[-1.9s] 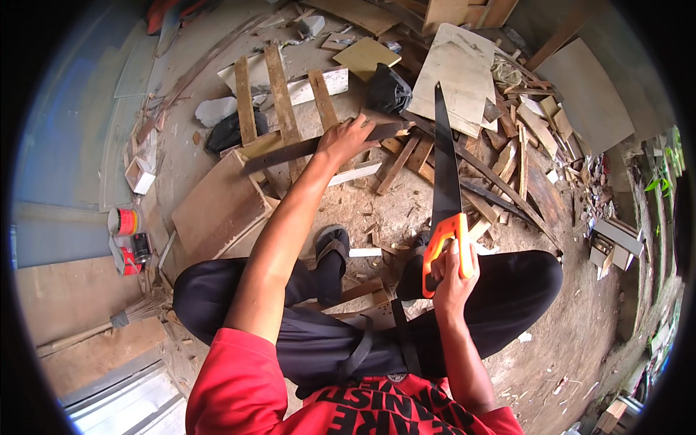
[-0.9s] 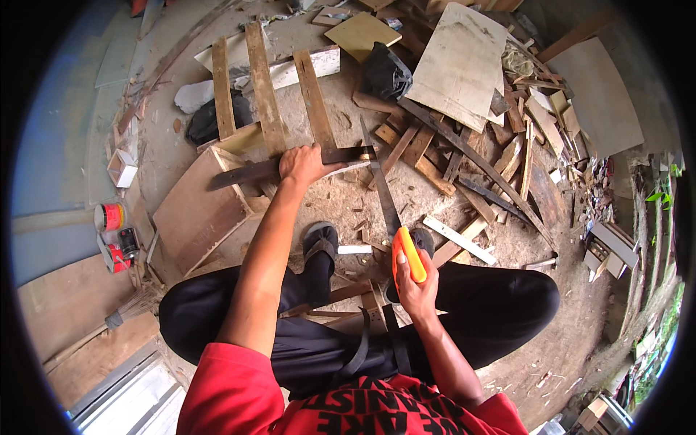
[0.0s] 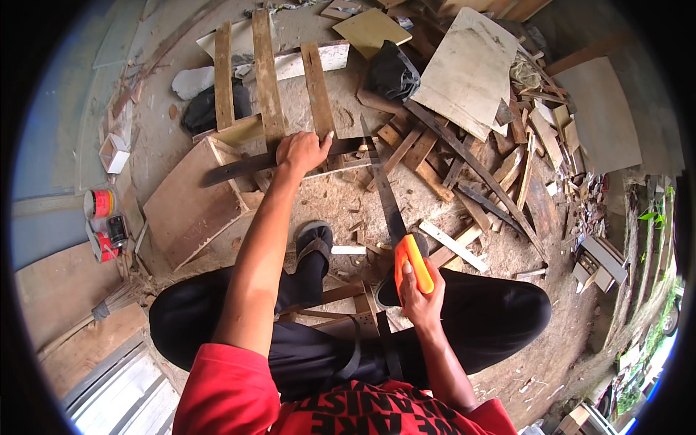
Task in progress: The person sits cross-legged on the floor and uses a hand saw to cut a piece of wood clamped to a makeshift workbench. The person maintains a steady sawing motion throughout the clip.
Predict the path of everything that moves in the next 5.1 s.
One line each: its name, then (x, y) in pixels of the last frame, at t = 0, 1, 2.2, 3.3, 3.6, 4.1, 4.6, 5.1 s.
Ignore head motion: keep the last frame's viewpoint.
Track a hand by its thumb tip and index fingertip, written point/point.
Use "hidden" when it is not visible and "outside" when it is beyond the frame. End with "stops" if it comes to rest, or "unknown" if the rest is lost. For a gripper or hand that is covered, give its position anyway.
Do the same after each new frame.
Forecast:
hand saw with orange handle: (396, 224) (398, 193) (400, 203) (388, 201) (380, 180) (392, 192) (387, 157) (379, 149)
right hand: (405, 264)/(406, 266) (419, 221)/(417, 236) (421, 238)/(419, 249) (409, 242)/(404, 238) (387, 225)/(390, 219) (409, 243)/(410, 257) (409, 197)/(404, 196) (392, 178)/(391, 187)

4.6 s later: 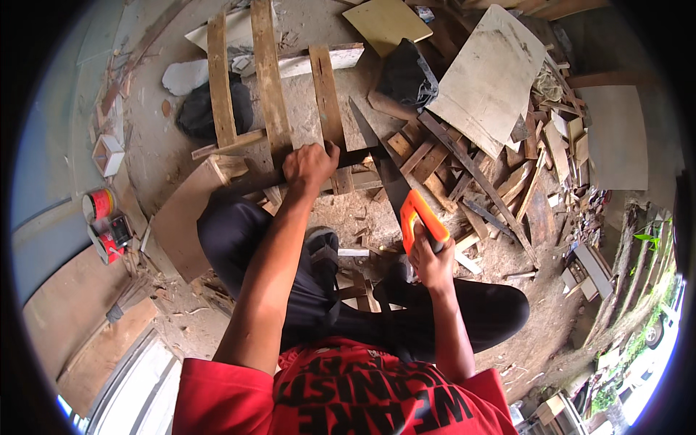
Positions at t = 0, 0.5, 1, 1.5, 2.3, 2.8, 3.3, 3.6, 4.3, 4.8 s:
hand saw with orange handle: (399, 191) (392, 184) (394, 194) (398, 210) (381, 168) (386, 160) (383, 148) (409, 242) (406, 219) (412, 243)
right hand: (416, 236)/(412, 232) (403, 218)/(401, 224) (401, 235)/(400, 238) (408, 251)/(406, 252) (384, 213)/(385, 211) (390, 198)/(389, 207) (389, 190)/(391, 199) (422, 289)/(418, 294) (417, 256)/(413, 249) (425, 291)/(420, 294)

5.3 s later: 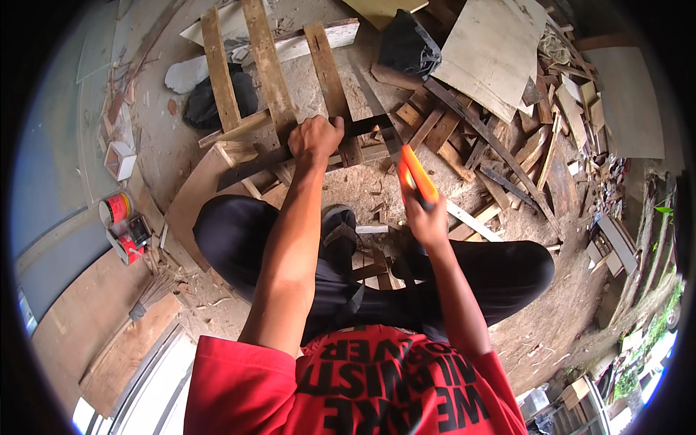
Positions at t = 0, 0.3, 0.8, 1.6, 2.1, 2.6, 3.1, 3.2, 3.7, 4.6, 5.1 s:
hand saw with orange handle: (397, 149) (422, 209) (412, 184) (397, 136) (388, 113) (400, 147) (422, 187) (399, 133) (418, 186) (398, 151) (383, 114)
right hand: (409, 195)/(409, 206) (438, 261)/(438, 266) (433, 241)/(441, 226) (413, 174)/(413, 176) (397, 153)/(398, 155) (419, 183)/(419, 171) (440, 227)/(437, 203) (415, 174)/(412, 163) (430, 223)/(429, 223) (411, 195)/(411, 198) (399, 156)/(397, 161)

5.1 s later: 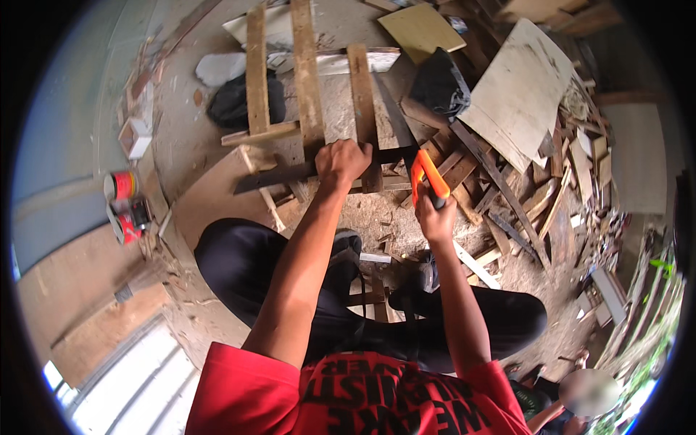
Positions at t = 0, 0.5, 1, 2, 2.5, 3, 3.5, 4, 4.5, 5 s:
hand saw with orange handle: (411, 150) (412, 156) (291, 208) (288, 203) (279, 220) (290, 216) (293, 245) (313, 265) (308, 246) (327, 264)
dark wooden strip: (324, 166) (320, 159) (236, 212) (239, 225) (231, 234) (233, 228) (231, 223) stops
left hand: (369, 146)/(351, 155) (366, 163)/(350, 144) (276, 203)/(252, 182) (284, 211)/(267, 194) (276, 218)/(255, 202) (281, 219)/(261, 202) (273, 206)/(260, 193) (265, 185)/(260, 185) stops
right hand: (419, 193)/(416, 198) (417, 186)/(417, 195) (296, 239)/(307, 233) (304, 238)/(312, 244) (290, 249)/(298, 250) (302, 254)/(309, 252) (309, 286)/(320, 294) (331, 308)/(339, 313) (326, 296)/(331, 296) (345, 307)/(348, 308)

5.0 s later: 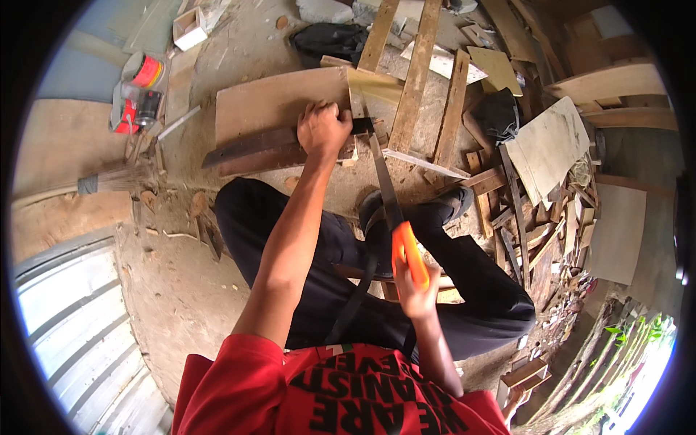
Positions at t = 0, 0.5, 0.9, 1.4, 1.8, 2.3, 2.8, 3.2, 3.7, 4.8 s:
hand saw with orange handle: (391, 209) (394, 242) (380, 185) (379, 144) (392, 208) (398, 227) (389, 208) (377, 143) (378, 157) (386, 170)
right hand: (398, 260)/(396, 264) (395, 293)/(397, 298) (380, 241)/(382, 252) (378, 184)/(381, 199) (396, 253)/(391, 254) (406, 283)/(404, 285) (394, 263)/(392, 264) (374, 186)/(380, 199) (378, 208)/(380, 216) (390, 219)/(389, 234)

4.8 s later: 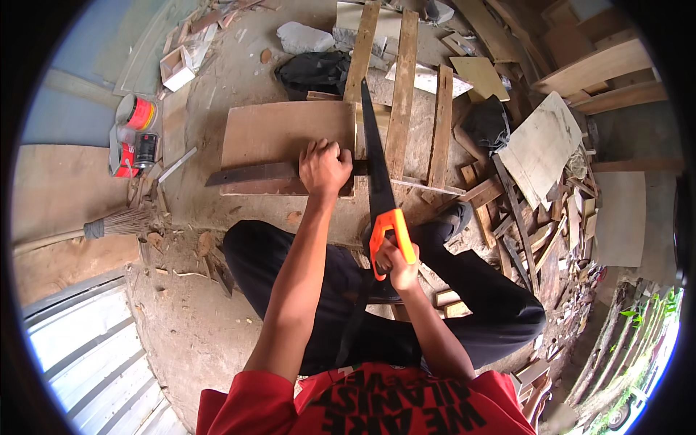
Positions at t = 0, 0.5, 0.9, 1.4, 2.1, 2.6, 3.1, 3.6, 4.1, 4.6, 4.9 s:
hand saw with orange handle: (383, 196) (425, 196) (433, 198) (427, 195) (431, 198) (425, 200) (424, 198) (424, 199) (425, 201) (423, 203) (422, 208)
dark wooden strip: (289, 171) (282, 162) (290, 156) (271, 100) (290, 142) (308, 146) (301, 150) (307, 150) (309, 161) stops
left hand: (341, 151)/(335, 157) (353, 150)/(340, 146) (358, 158)/(350, 148) (263, 50)/(293, 106) (197, 144)/(209, 140) (307, 149)/(295, 130) (329, 153)/(319, 129) (310, 158)/(302, 143) (309, 149)/(295, 149) (362, 114)/(346, 103) (353, 115)/(336, 105)
right hand: (391, 243)/(391, 256) (410, 232)/(408, 242) (414, 227)/(412, 234) (404, 224)/(406, 234) (410, 229)/(410, 231) (401, 225)/(405, 236) (400, 227)/(406, 238) (396, 228)/(404, 237) (401, 229)/(410, 241) (397, 230)/(405, 244) (397, 233)/(403, 247)

